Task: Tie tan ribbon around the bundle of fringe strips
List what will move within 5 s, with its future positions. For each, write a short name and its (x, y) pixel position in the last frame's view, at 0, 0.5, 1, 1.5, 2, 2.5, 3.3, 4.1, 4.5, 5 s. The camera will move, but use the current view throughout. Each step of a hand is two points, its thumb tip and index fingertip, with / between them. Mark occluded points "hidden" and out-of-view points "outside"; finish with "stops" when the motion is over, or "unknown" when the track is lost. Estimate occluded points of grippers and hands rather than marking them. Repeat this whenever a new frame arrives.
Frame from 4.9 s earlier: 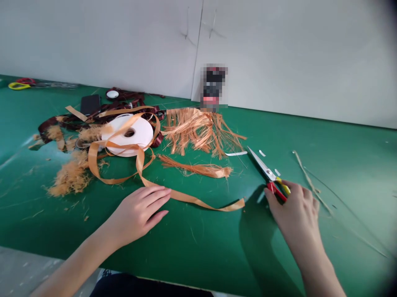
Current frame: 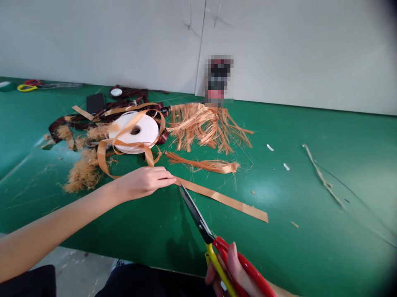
scissors with red and yellow handles: hidden (211, 236) (206, 236) (200, 237) (209, 239) (229, 226) (293, 180) stops
short tan ribbon strip: (222, 199) (234, 198) (235, 198) (232, 191) (231, 186) (233, 187) (245, 140) (238, 143) (229, 147) (229, 145)
long tan ribbon trailing from spool: (149, 158) (151, 167) (150, 170) (151, 170) (153, 156) (113, 137) stops
left hand: (162, 180)/(177, 183) (178, 183)/(186, 184) (181, 187)/(188, 187) (179, 190)/(188, 190) (158, 151)/(167, 151) (189, 188)/(190, 186) (237, 113)/(242, 111) (235, 103)/(239, 88) (228, 116)/(233, 98) (241, 104)/(240, 91)

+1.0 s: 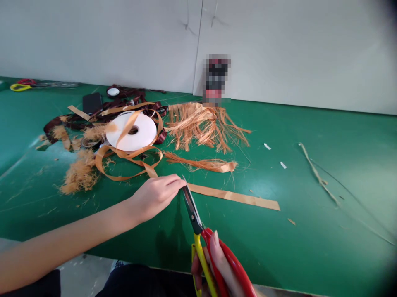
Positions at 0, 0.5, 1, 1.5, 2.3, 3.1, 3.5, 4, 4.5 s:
scissors with red and yellow handles: (205, 235) (199, 236) (208, 238) (227, 224) (290, 178) stops
short tan ribbon strip: (233, 196) (231, 189) (229, 185) (231, 185) (243, 139) (236, 142) (227, 146) (227, 144) (230, 142)
long tan ribbon trailing from spool: (149, 170) (150, 170) (152, 156) (110, 138) stops
left hand: (180, 186)/(187, 187) (178, 189)/(187, 190) (157, 151)/(166, 151) (188, 187)/(189, 185) (235, 112)/(239, 110) (233, 102)/(236, 87) (226, 115)/(230, 98) (239, 103)/(237, 90) (233, 115)/(235, 85)

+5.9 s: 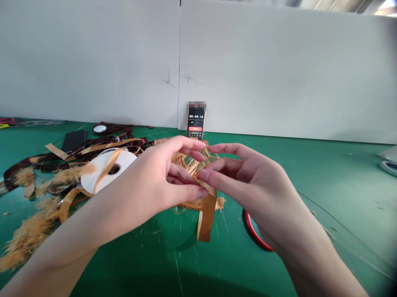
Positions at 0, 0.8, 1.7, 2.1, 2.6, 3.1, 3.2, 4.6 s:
short tan ribbon strip: (208, 210) (209, 210) (203, 211) (203, 211) (194, 206) (187, 210) (185, 212) (166, 216)
left hand: (214, 186)/(209, 150) (218, 191)/(212, 152) (210, 196)/(207, 160) (210, 198)/(208, 163) (207, 187)/(206, 165) (205, 188)/(205, 169) (203, 190)/(204, 171) (199, 190)/(202, 166)
right hand: (199, 169)/(208, 152) (214, 162)/(222, 145) (229, 144)/(237, 142) (236, 146)/(252, 148) (222, 161)/(235, 165) (221, 185)/(214, 194) (224, 185)/(219, 199) (227, 156)/(235, 151)

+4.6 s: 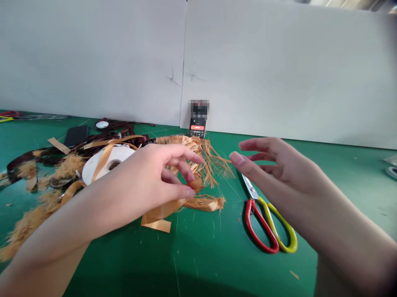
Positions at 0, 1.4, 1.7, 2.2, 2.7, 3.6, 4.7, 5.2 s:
short tan ribbon strip: (163, 214) (174, 207) (184, 208) (186, 206) (189, 212) (191, 214) (170, 211) (170, 218)
left hand: (198, 188)/(202, 164) (205, 181)/(197, 180) (204, 178)/(198, 177) (203, 182)/(200, 160) (213, 198)/(207, 165) (212, 193)/(212, 171) (206, 197)/(206, 180) (208, 206)/(202, 193)
right hand: (228, 154)/(237, 150) (208, 187)/(205, 196) (206, 188)/(202, 196) (209, 167)/(204, 173) (204, 183)/(204, 194) (213, 178)/(218, 191) (219, 172)/(237, 186) (226, 186)/(242, 180)

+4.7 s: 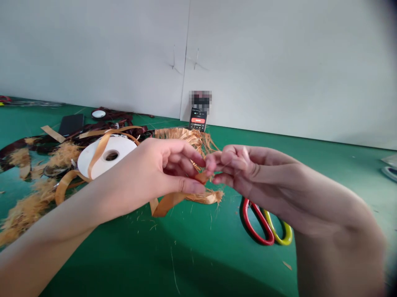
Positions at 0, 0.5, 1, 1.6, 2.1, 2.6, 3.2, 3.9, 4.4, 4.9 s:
short tan ribbon strip: (169, 203) (169, 210) (174, 202) (198, 203) (198, 212) (190, 220) (180, 213) (177, 212) (179, 213) (181, 213)
left hand: (210, 189)/(209, 170) (211, 199)/(205, 184) (205, 179)/(202, 165) (205, 169)/(198, 170) (211, 177)/(203, 174) (208, 165)/(198, 174) (216, 183)/(204, 157) (212, 189)/(205, 158) (218, 194)/(206, 160) (219, 193)/(212, 163)
right hand: (226, 161)/(248, 176) (233, 177)/(252, 170) (222, 183)/(222, 170) (210, 178)/(224, 203) (212, 176)/(232, 203) (211, 174)/(243, 208) (211, 170)/(209, 183) (209, 167)/(212, 180) (217, 167)/(219, 175) (208, 171)/(213, 178)

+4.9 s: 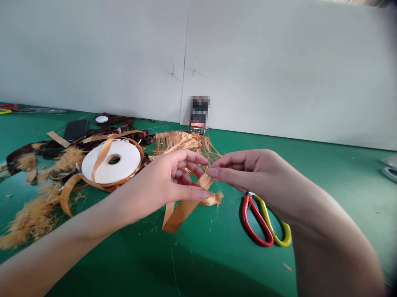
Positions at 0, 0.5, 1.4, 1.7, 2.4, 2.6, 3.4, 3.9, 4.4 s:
short tan ribbon strip: (182, 210) (184, 210) (181, 213) (185, 228) (181, 272) (170, 263) (195, 226) (198, 209) (194, 250)
left hand: (215, 192)/(209, 166) (215, 194)/(208, 168) (198, 175)/(197, 167) (196, 193)/(193, 182) (191, 247)/(208, 235) (179, 239)/(189, 205) (186, 216)/(192, 208) (190, 197)/(191, 198) (209, 201)/(209, 207)
right hand: (205, 173)/(210, 179) (212, 169)/(216, 180) (215, 165)/(215, 178) (205, 189)/(203, 194) (223, 210)/(205, 216) (245, 198)/(230, 201) (209, 183)/(200, 183) (208, 230)/(209, 265) (197, 186)/(200, 191)

